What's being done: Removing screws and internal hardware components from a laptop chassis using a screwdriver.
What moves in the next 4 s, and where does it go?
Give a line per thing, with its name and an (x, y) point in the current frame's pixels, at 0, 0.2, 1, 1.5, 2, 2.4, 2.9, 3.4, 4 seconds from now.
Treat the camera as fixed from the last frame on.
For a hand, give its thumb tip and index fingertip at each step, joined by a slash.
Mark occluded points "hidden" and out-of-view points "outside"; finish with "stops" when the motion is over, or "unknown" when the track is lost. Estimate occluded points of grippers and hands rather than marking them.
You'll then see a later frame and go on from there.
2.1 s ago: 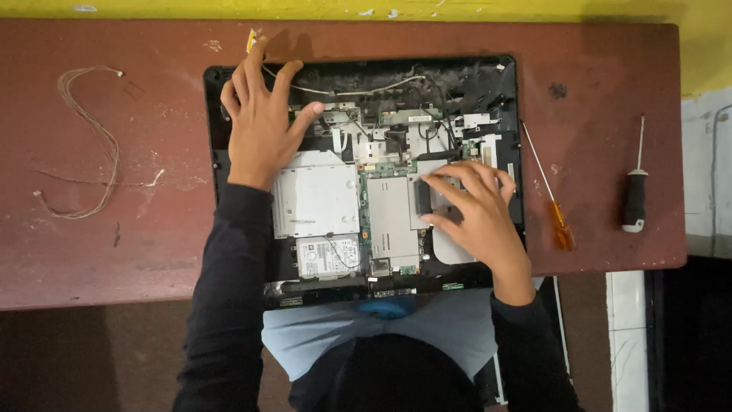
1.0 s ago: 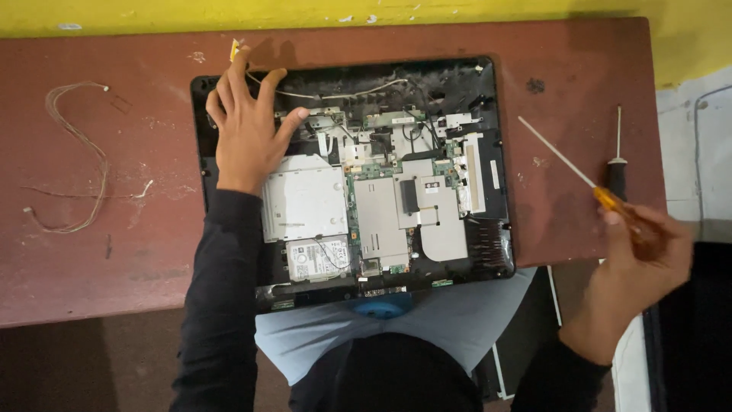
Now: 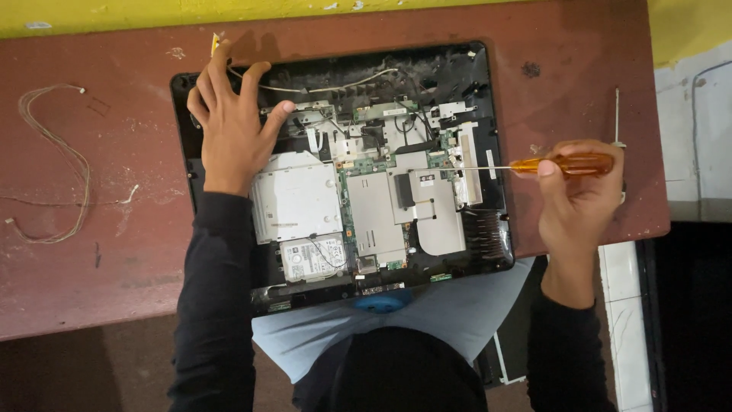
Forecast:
orange-handled screwdriver: (524, 167) (523, 166) (478, 147) (467, 141) (450, 141) (453, 148) (610, 154) (535, 188) (526, 184)
right hand: (544, 161)/(569, 149) (540, 160)/(565, 148) (481, 157)/(487, 113) (473, 155)/(466, 101) (470, 146)/(440, 116) (467, 154)/(465, 142) outside/(722, 157) (550, 217)/(561, 216) (407, 214)/(403, 165)

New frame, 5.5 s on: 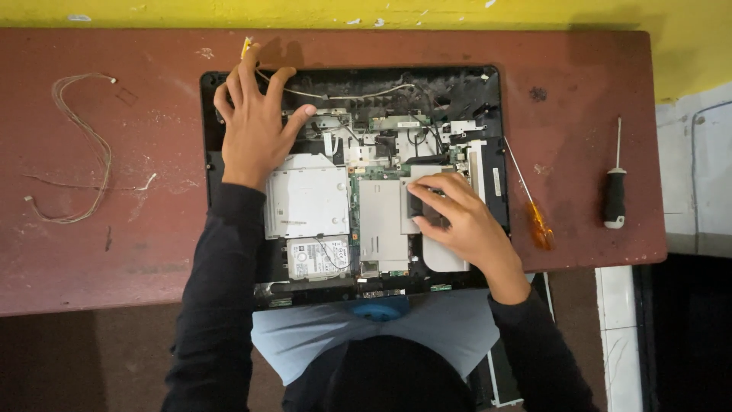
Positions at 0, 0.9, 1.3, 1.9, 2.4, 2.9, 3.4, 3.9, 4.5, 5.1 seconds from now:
orange-handled screwdriver: (531, 200) (531, 200) (531, 200) (531, 200) (531, 200) (531, 200) (531, 200) (531, 200) (523, 215) (583, 211)
grey metal shield plate with black pad: (409, 217) (267, 216) (39, 148) (68, 123) (77, 118) stops
left hand: (313, 106)/(292, 74) (199, 175)/(185, 183) (192, 184)/(181, 176) (186, 193)/(188, 218) (184, 193)/(186, 219) (195, 191)/(203, 194) (208, 186)/(203, 204) (218, 181)/(213, 185) (210, 181)/(209, 191) (210, 183)/(210, 188)
right hand: (415, 216)/(410, 187) (279, 194)/(268, 154) (40, 129)/outside (56, 112)/(35, 79) (55, 107)/(13, 63) (396, 181)/(403, 187) (485, 242)/(484, 243) (483, 231)/(479, 230) (520, 229)/(534, 225) (582, 243)/(586, 239)

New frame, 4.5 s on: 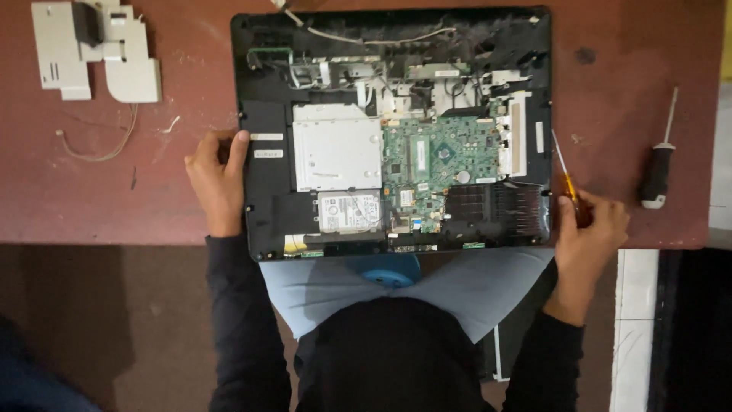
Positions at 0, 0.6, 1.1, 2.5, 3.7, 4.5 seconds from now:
orange-handled screwdriver: (568, 183) (586, 174) (187, 211) (189, 194) (205, 222) (170, 238)
right hand: (564, 198)/(580, 194) (643, 209)/(648, 205) (467, 181)/(503, 149) (359, 164)/(371, 128) (280, 221)/(271, 197) (253, 243)/(236, 206)

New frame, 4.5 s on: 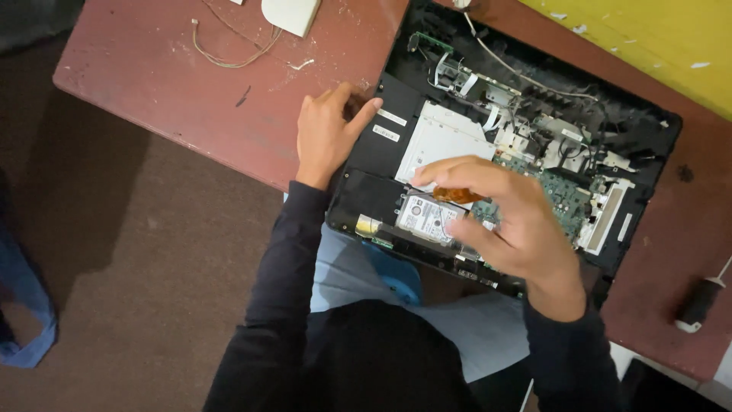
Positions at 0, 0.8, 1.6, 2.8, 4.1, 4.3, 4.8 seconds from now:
orange-handled screwdriver: (448, 195) (458, 187) (450, 195) (446, 187) (457, 194) (439, 205) (462, 204)
right hand: (444, 223)/(440, 182) (469, 190)/(453, 178) (453, 197)/(457, 182) (471, 179)/(419, 190) (464, 208)/(454, 187) (455, 202)/(409, 217) (466, 219)/(470, 194)

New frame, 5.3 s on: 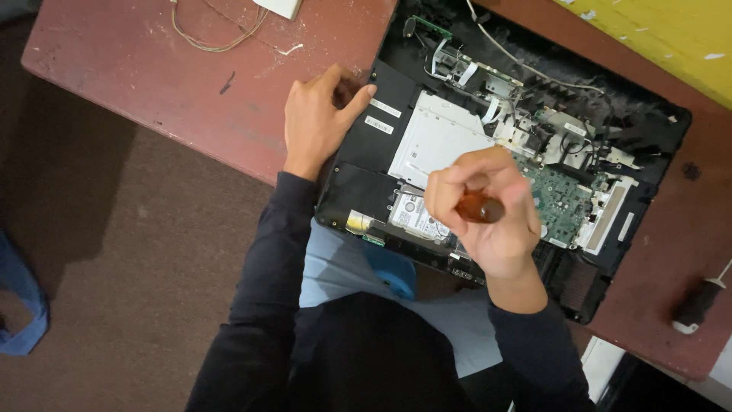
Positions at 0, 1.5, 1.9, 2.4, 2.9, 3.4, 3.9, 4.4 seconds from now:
orange-handled screwdriver: (467, 205) (459, 220) (464, 214) (464, 207) (456, 207) (459, 222) (469, 227) (455, 225)
right hand: (517, 184)/(447, 181) (493, 204)/(426, 209) (473, 237)/(438, 212) (489, 214)/(452, 199) (474, 222)/(425, 209) (471, 246)/(436, 222) (541, 251)/(446, 218) (478, 246)/(413, 214)

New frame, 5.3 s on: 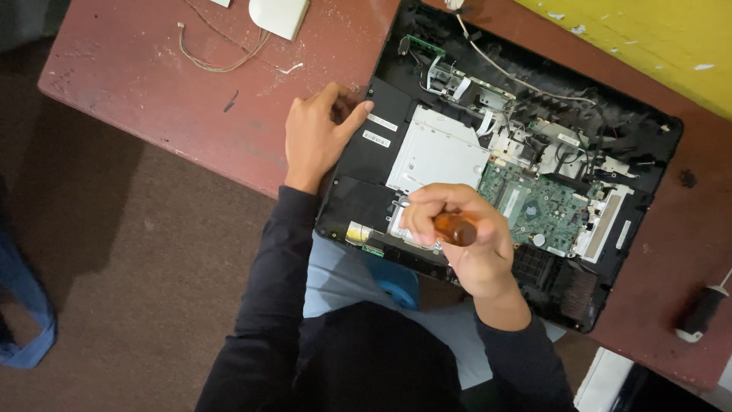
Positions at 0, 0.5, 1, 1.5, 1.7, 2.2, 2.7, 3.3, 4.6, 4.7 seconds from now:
orange-handled screwdriver: (448, 227) (459, 228) (455, 226) (460, 226) (457, 213) (477, 195) (458, 193) (459, 192) outside outside
left hand: (373, 106)/(353, 106) (375, 104)/(353, 105) (375, 105)/(352, 107) (374, 105)/(351, 107) (374, 104)/(352, 107) (373, 105)/(353, 106) (374, 105)/(354, 106) (374, 106)/(355, 106) (336, 116)/(324, 123) (384, 166)/(370, 163)
right hand: (494, 227)/(413, 202) (453, 260)/(440, 219) (493, 223)/(423, 206) (446, 248)/(444, 215) (462, 237)/(432, 199) (519, 227)/(477, 160) (468, 201)/(443, 180) (469, 202)/(446, 181) outside outside

